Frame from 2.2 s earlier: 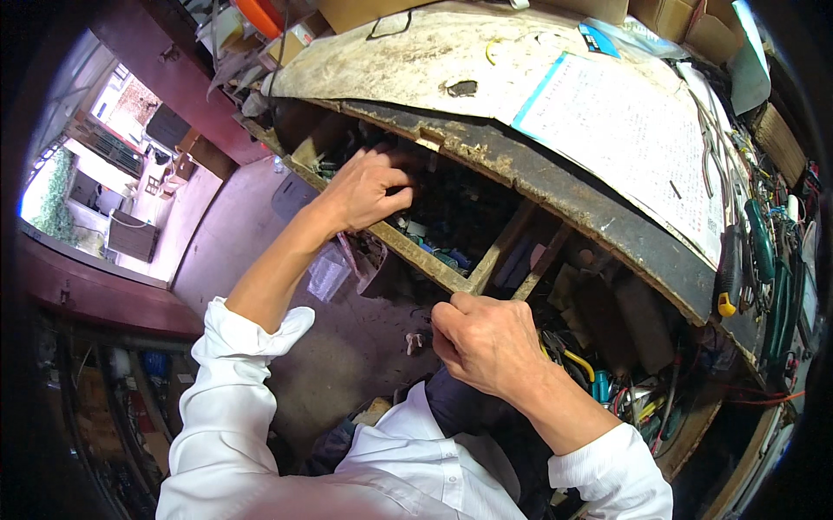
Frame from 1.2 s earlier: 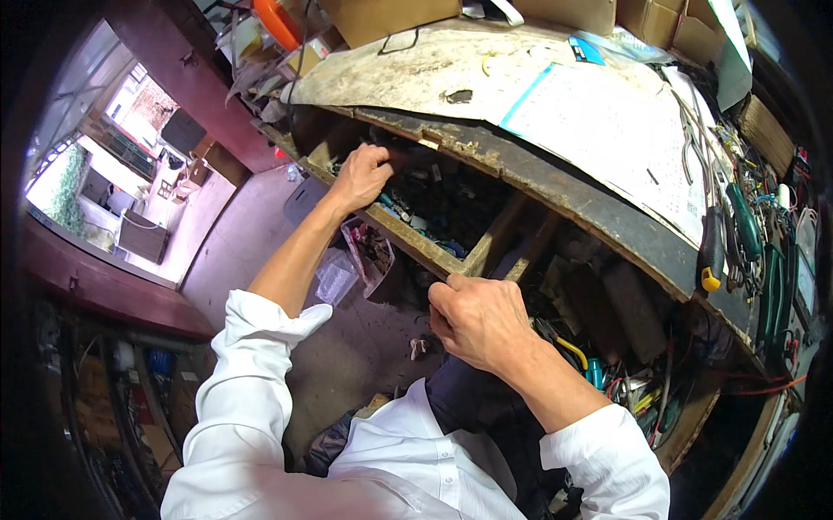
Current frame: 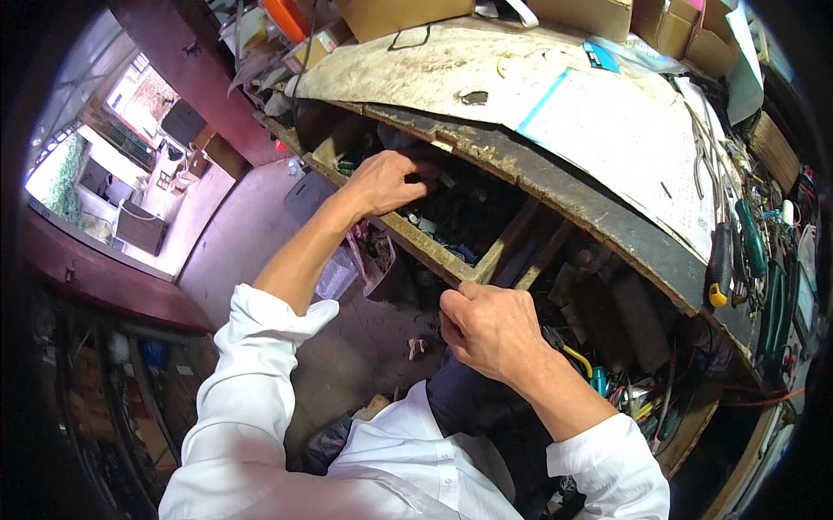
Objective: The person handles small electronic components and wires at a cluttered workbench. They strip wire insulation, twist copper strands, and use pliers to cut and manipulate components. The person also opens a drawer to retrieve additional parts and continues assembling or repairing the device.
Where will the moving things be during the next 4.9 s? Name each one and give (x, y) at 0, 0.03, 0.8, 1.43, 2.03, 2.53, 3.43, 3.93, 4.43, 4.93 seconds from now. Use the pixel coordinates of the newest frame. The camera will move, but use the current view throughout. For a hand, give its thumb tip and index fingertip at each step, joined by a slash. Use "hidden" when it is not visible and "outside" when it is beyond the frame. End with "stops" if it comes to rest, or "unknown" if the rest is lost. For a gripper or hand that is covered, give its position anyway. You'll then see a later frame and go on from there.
left hand: (421, 188)/(412, 180) (420, 188)/(414, 180) (409, 165)/(399, 162) (417, 181)/(392, 171) (430, 197)/(418, 189) (415, 171)/(396, 174) (418, 179)/(424, 164) (449, 174)/(448, 155) (437, 182)/(440, 166) (443, 201)/(448, 192)

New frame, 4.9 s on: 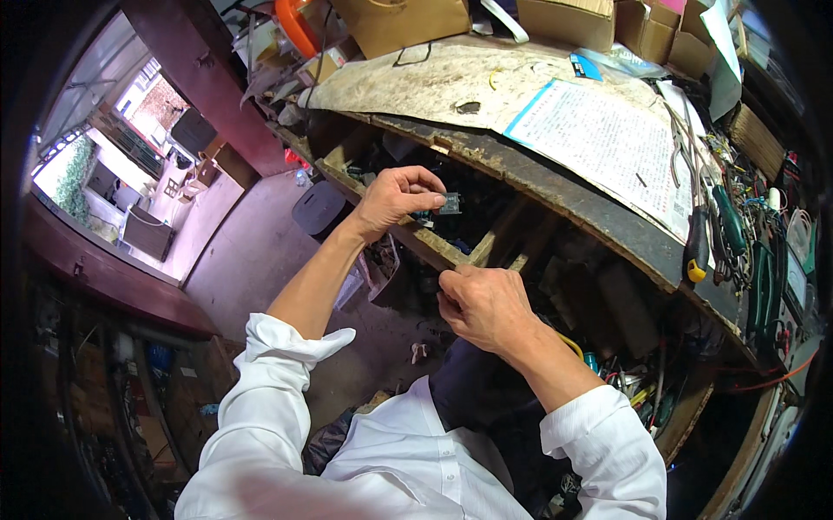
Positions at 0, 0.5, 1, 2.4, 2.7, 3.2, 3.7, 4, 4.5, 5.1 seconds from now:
small black box-shaped component: (448, 203) (442, 209) (443, 202) (483, 221) (484, 222) (482, 220) (482, 220) (482, 220) (480, 225) (463, 184)
left hand: (441, 199)/(445, 192) (446, 195)/(456, 195) (441, 189)/(453, 186) (470, 225)/(484, 205) (469, 224)/(484, 208) (467, 225)/(481, 211) (471, 233)/(484, 204) (471, 233)/(482, 207) (470, 236)/(485, 209) (459, 184)/(468, 177)
right hand: (451, 301)/(459, 298) (453, 301)/(463, 297) (452, 302)/(463, 297) (498, 221)/(485, 236) (498, 222)/(485, 236) (489, 231)/(489, 215) (483, 236)/(494, 221) (483, 237)/(497, 228) (479, 239)/(495, 226) (490, 246)/(494, 229)

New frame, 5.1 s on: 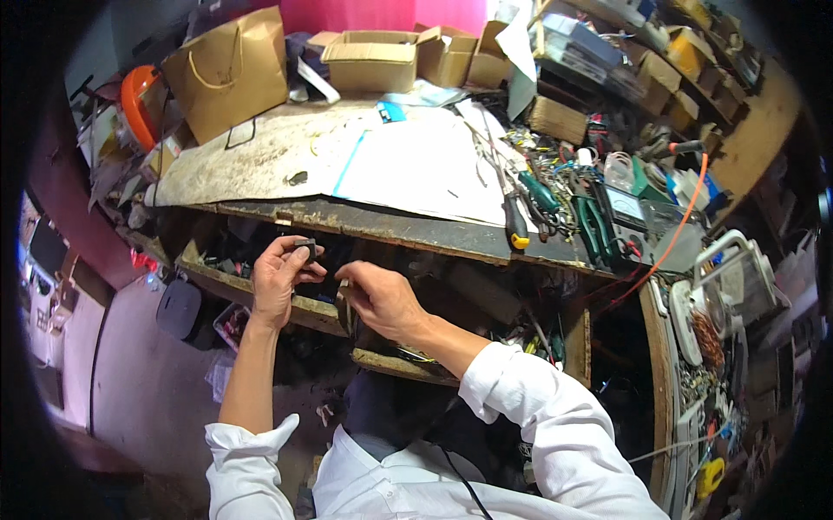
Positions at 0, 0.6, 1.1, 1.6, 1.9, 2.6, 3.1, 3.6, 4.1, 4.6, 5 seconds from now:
small black box-shaped component: (306, 247) (310, 248) (316, 252) (325, 257) (326, 260) (335, 338) (375, 346) (378, 350) (381, 354) stops
yellow-handled needle-nose pliers: hidden hidden (444, 337) (438, 338) (435, 339) (495, 297) (436, 380) (404, 390) (402, 388) (411, 384) (414, 384)
left hand: (304, 248)/(308, 240) (314, 250)/(319, 237) (320, 256)/(326, 248) (329, 261)/(333, 252) (332, 268)/(333, 253) (337, 349)/(334, 329) (375, 357)/(370, 341) (373, 361)/(369, 346) (373, 366)/(374, 352) (375, 369)/(376, 355) (373, 368)/(365, 352)
right hand: (346, 291)/(344, 276) (389, 301)/(389, 294) (540, 309)/(539, 306) (456, 335)/(455, 324) (450, 337)/(446, 330) (509, 278)/(482, 295) (433, 389)/(453, 388) (393, 409)/(414, 404) (392, 408)/(413, 406) (400, 389)/(417, 396) (406, 388)/(417, 393)

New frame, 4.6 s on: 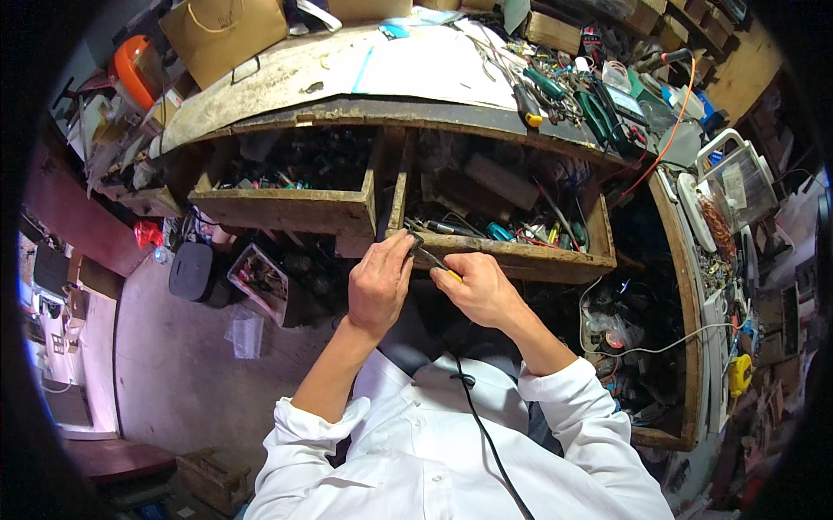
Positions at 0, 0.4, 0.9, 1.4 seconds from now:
left hand: (408, 257)/(409, 238) (405, 258)/(398, 235) (412, 261)/(391, 222) (417, 263)/(392, 227)

